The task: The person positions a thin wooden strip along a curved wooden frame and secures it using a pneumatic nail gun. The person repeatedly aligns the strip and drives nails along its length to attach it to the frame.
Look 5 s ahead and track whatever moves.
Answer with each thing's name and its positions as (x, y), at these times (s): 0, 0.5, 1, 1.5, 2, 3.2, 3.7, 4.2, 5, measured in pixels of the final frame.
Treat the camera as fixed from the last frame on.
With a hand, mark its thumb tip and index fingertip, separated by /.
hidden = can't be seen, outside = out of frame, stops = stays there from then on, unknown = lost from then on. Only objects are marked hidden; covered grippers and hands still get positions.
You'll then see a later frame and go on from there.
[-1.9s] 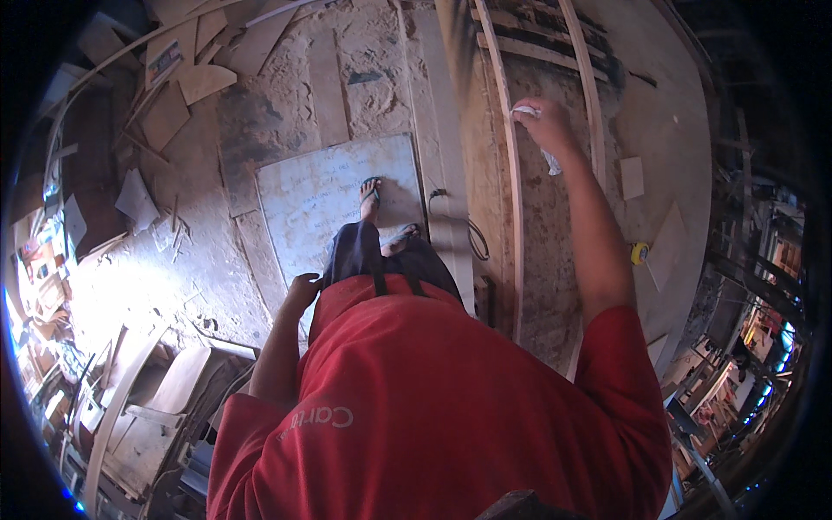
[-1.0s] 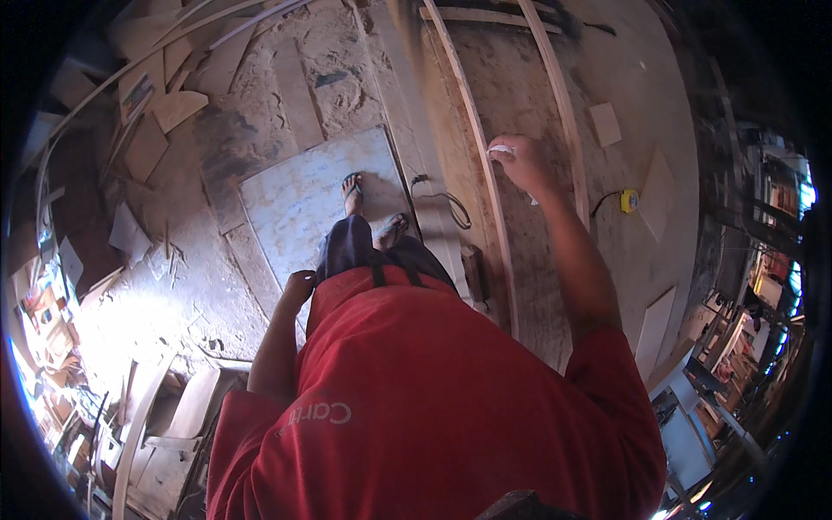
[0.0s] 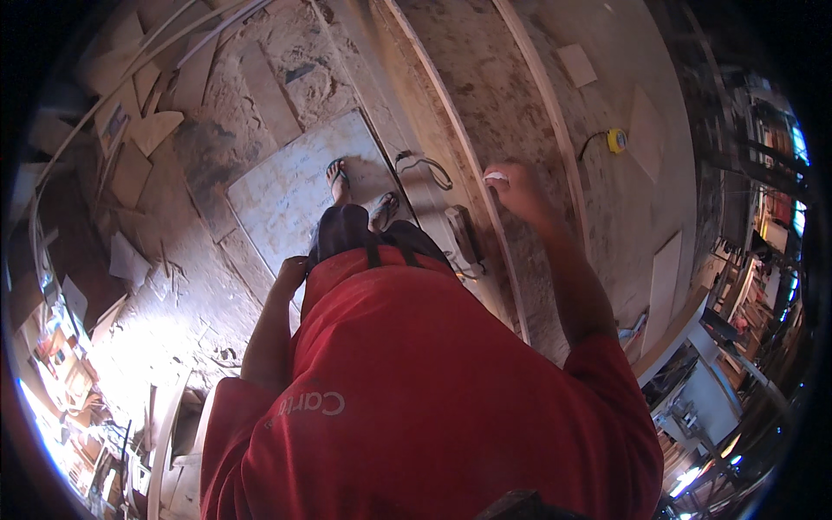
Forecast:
small white plastic glue bag: (495, 177) (506, 208) (515, 231) (617, 203) (605, 165) stops
left hand: (308, 261)/(313, 261) (307, 254)/(312, 256) (301, 252)/(307, 252) (297, 251)/(292, 253) (251, 220)/(248, 221) unknown
right hand: (491, 179)/(488, 175) (502, 210)/(498, 203) (512, 231)/(508, 227) (576, 158)/(586, 145) (354, 60)/(354, 44) outside outside outside outside

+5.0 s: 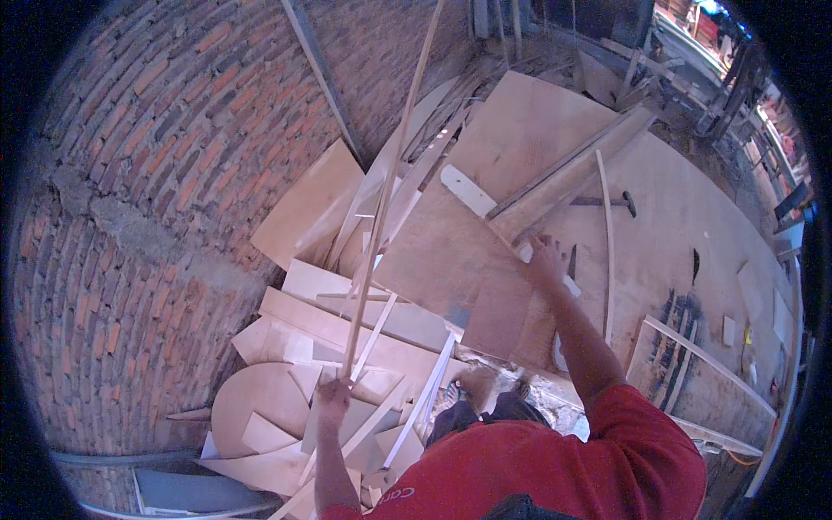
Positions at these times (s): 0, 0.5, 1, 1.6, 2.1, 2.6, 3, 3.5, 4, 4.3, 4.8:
long thin wooden strip: (386, 195) (511, 237) (555, 291) (620, 329) (625, 373) (629, 387) (632, 391) (633, 399) (637, 393) (649, 391) (695, 377)
long wooden T-shaped guide with white crosspiece: (553, 185) (582, 179) stops
left hand: (347, 382)/(350, 392) (414, 399)/(411, 407) (436, 414)/(433, 405) (498, 444)/(495, 430) (593, 398)/(589, 407) (590, 420)/(588, 424) (586, 422)/(585, 418) (581, 438)/(582, 426) (574, 423)/(570, 432) (573, 431)/(570, 428) (554, 423)/(553, 419)
right hand: (511, 262)/(532, 236) (528, 205)/(528, 195) (623, 249)/(618, 243) (688, 320)/(682, 295) (686, 381)/(689, 364) (676, 391)/(673, 364) (664, 400)/(671, 371) (659, 410)/(665, 381) (659, 408)/(658, 389) (648, 412)/(647, 396) (631, 415)/(629, 405)

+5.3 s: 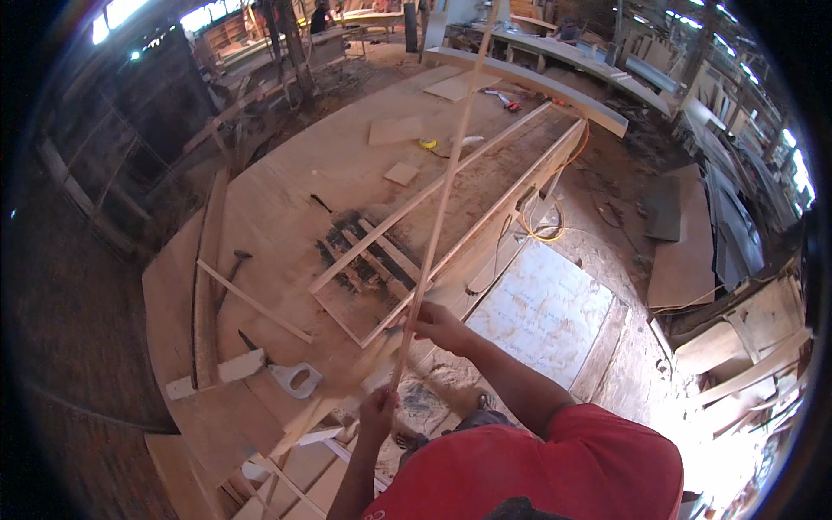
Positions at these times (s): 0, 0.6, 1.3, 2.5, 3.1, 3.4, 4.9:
long thin wooden strip: (445, 195) (521, 231) (568, 219) (462, 220) (448, 220) (432, 225) (412, 262)
left hand: (395, 396)/(394, 390) (415, 380)/(395, 372) (387, 409)/(373, 404) (456, 191)/(451, 184) (451, 195)/(457, 199) (398, 194)/(404, 194) (324, 248)/(331, 244)
right hand: (407, 324)/(405, 312) (561, 135)/(555, 130) (603, 105)/(596, 99) (576, 318)/(568, 312) (581, 320)/(572, 317) (579, 326)/(569, 325) (575, 284)/(565, 273)

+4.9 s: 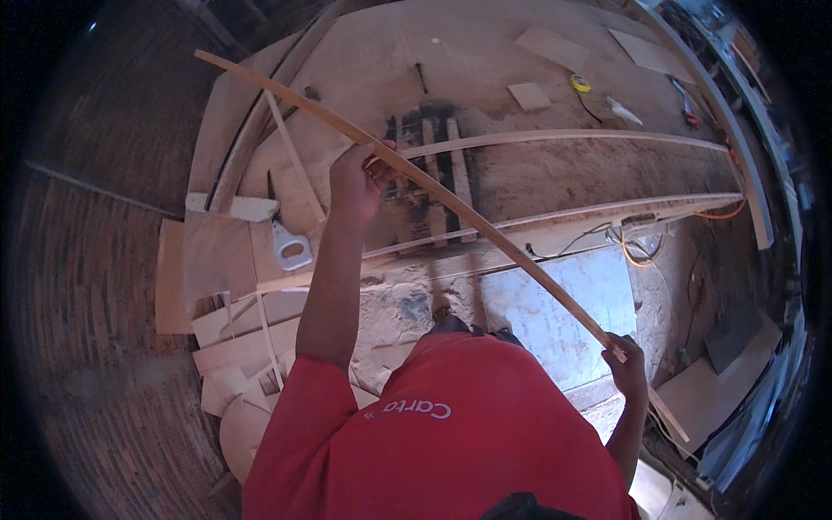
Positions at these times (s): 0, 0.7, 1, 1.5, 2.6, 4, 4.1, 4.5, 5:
long thin wooden strip: (462, 209) (564, 229) (571, 204) (564, 204) (472, 220) (739, 370) stops
left hand: (366, 140)/(379, 139) (285, 214)/(294, 212) (283, 241)/(284, 236) (300, 247)/(296, 246) (342, 239)/(342, 242) (415, 291)/(399, 304) (456, 322)/(434, 332) (545, 245)/(548, 241) (708, 393)/(720, 403)
right hand: (604, 356)/(607, 336) (598, 242)/(594, 229) (573, 201)/(568, 191) (584, 200)/(578, 193) (594, 207)/(589, 201) (593, 220)/(593, 205) (593, 236)/(594, 223) (557, 359)/(561, 355) (528, 406)/(526, 406)

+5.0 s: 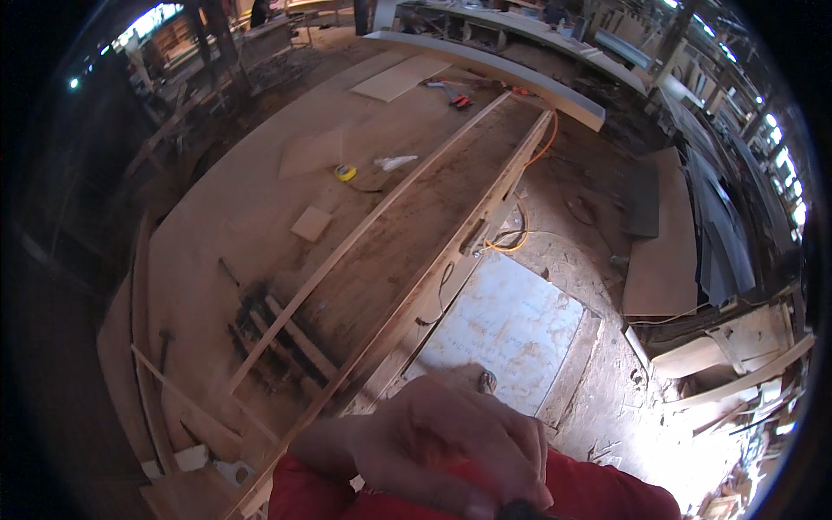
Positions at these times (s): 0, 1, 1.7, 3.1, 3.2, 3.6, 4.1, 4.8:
left hand: (466, 518)/(510, 504) (681, 171)/(681, 177) (659, 139)/(665, 165) (537, 336)/(525, 330) (541, 338)/(529, 330) (531, 328)/(517, 321) (526, 297)/(512, 292) (544, 225)/(533, 225)
right hand: (523, 435)/(523, 436) (577, 411)/(577, 409) (548, 438)/(545, 439) (761, 386)/(761, 396) (758, 397)/(757, 405) (753, 357)/(750, 344) (713, 260)/(697, 246) (611, 283)/(607, 292)

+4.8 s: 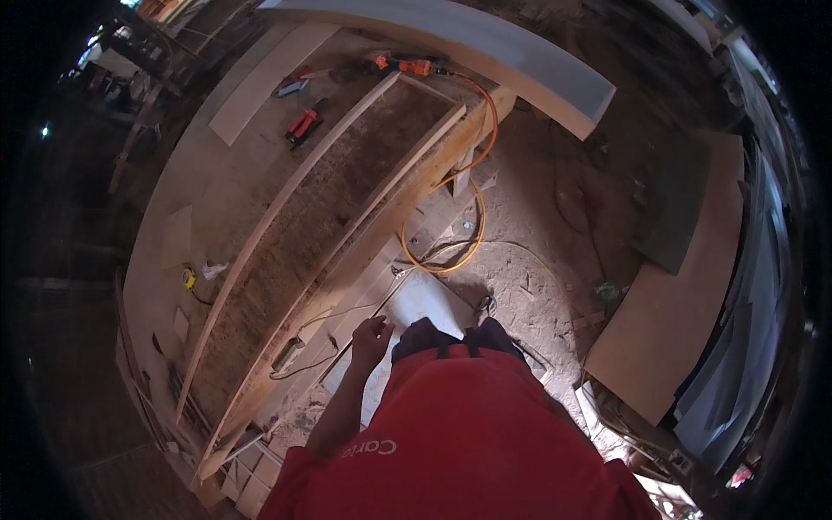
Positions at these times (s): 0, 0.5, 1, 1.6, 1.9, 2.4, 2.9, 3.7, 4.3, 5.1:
long thin wooden strip: (306, 296) (306, 296) (365, 214) (354, 232) (356, 229) (364, 218) (363, 220) (361, 214) stops
left hand: (391, 325)/(383, 317) (405, 227)/(393, 217) (445, 146)/(423, 135) (441, 145)/(416, 134) (444, 144)/(421, 132) (457, 141)/(442, 135) (453, 141)/(445, 135) (463, 131)/(452, 130) stops
right hand: (530, 375)/(524, 378) (535, 183)/(537, 189) (468, 121)/(470, 121) (587, 43)/(552, 42) (604, 64)/(575, 61) (469, 124)/(467, 123) (464, 123)/(465, 128) (469, 119)/(471, 120) stops

